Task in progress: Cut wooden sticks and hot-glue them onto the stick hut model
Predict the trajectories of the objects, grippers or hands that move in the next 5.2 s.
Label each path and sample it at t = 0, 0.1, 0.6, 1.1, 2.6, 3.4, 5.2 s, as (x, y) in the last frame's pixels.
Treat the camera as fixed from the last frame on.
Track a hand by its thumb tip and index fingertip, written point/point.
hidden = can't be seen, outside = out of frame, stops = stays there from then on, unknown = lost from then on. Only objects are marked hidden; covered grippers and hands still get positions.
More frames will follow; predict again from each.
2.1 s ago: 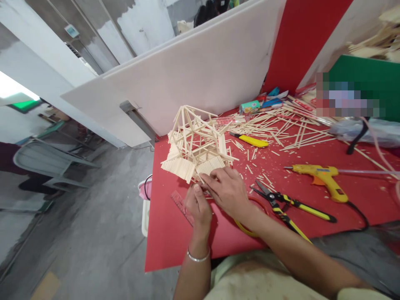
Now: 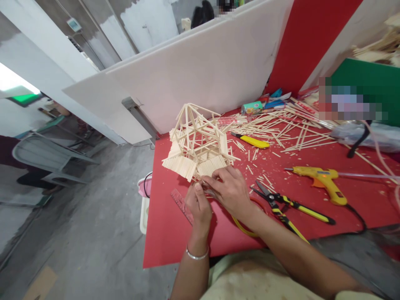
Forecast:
right hand: (209, 184)/(203, 178) (209, 184)/(203, 176) (212, 187)/(210, 177) (211, 187)/(208, 178) (211, 188)/(208, 179) (212, 188)/(208, 180) (225, 211)/(220, 206)

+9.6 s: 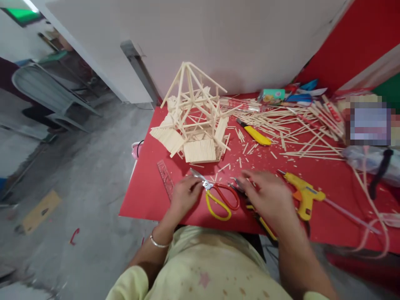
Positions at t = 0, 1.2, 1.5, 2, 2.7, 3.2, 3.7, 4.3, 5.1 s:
scissors with red and yellow handles: (214, 191) (216, 201) (216, 201) (209, 190) stops
short wooden stick: hidden hidden hidden (183, 176) (179, 170) (189, 172) (195, 171) (196, 163) (197, 162)
left hand: (201, 181)/(205, 184) (192, 169)/(191, 167) (193, 169)/(195, 168) (179, 180)/(182, 176) (179, 176)/(181, 178) (189, 180)/(192, 183) (194, 180)/(195, 191) (199, 167)/(201, 177) (198, 164)/(204, 166)

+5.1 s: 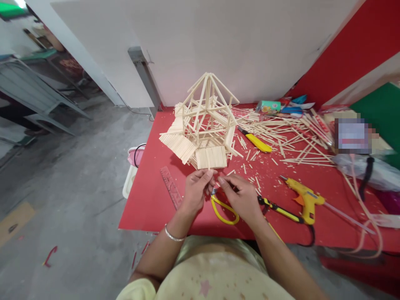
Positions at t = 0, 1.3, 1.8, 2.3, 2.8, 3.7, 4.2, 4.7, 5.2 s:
short wooden stick: (209, 169) (209, 171) (211, 174) (219, 189) (211, 186) (218, 186) (220, 193) (213, 184) (198, 171)
left hand: (212, 171)/(216, 173) (214, 171)/(213, 173) (215, 178)/(218, 183) (226, 192)/(224, 202) (211, 189)/(213, 190) (221, 190)/(221, 190) (221, 195)/(220, 196) (214, 187)/(213, 191) (198, 175)/(201, 180)
right hand: (220, 180)/(218, 184) (219, 186)/(214, 188) (222, 186)/(217, 185) (248, 175)/(248, 178) (251, 173)/(251, 173) (225, 191)/(221, 194) (225, 189)/(217, 188) (272, 194)/(269, 198) (209, 188)/(206, 184)

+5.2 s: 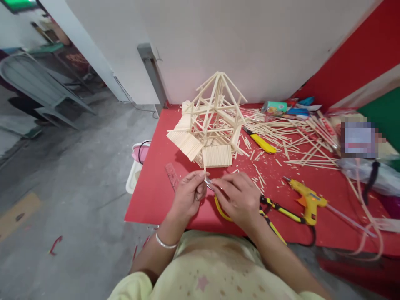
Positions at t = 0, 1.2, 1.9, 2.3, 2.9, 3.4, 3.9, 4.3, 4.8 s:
short wooden stick: (205, 168) (201, 159) (202, 159) (224, 184) hidden hidden hidden hidden hidden
thin wooden stick: hidden hidden hidden hidden hidden (232, 190) (209, 170) (204, 162) (203, 164)
left hand: (205, 173)/(207, 177) (202, 161)/(202, 169) (202, 161)/(201, 170) (223, 188)/(222, 193) (237, 182)/(234, 182) (227, 186)/(226, 186) (201, 167)/(201, 172) (202, 161)/(199, 167) (202, 161)/(199, 165)
right hand: (216, 185)/(212, 181) (209, 171)/(207, 168) (211, 173)/(209, 170) (268, 182)/(266, 182) (272, 183)/(271, 184) (243, 199)/(236, 196) (212, 177)/(212, 178) (206, 175)/(206, 175) (205, 175)/(205, 174)

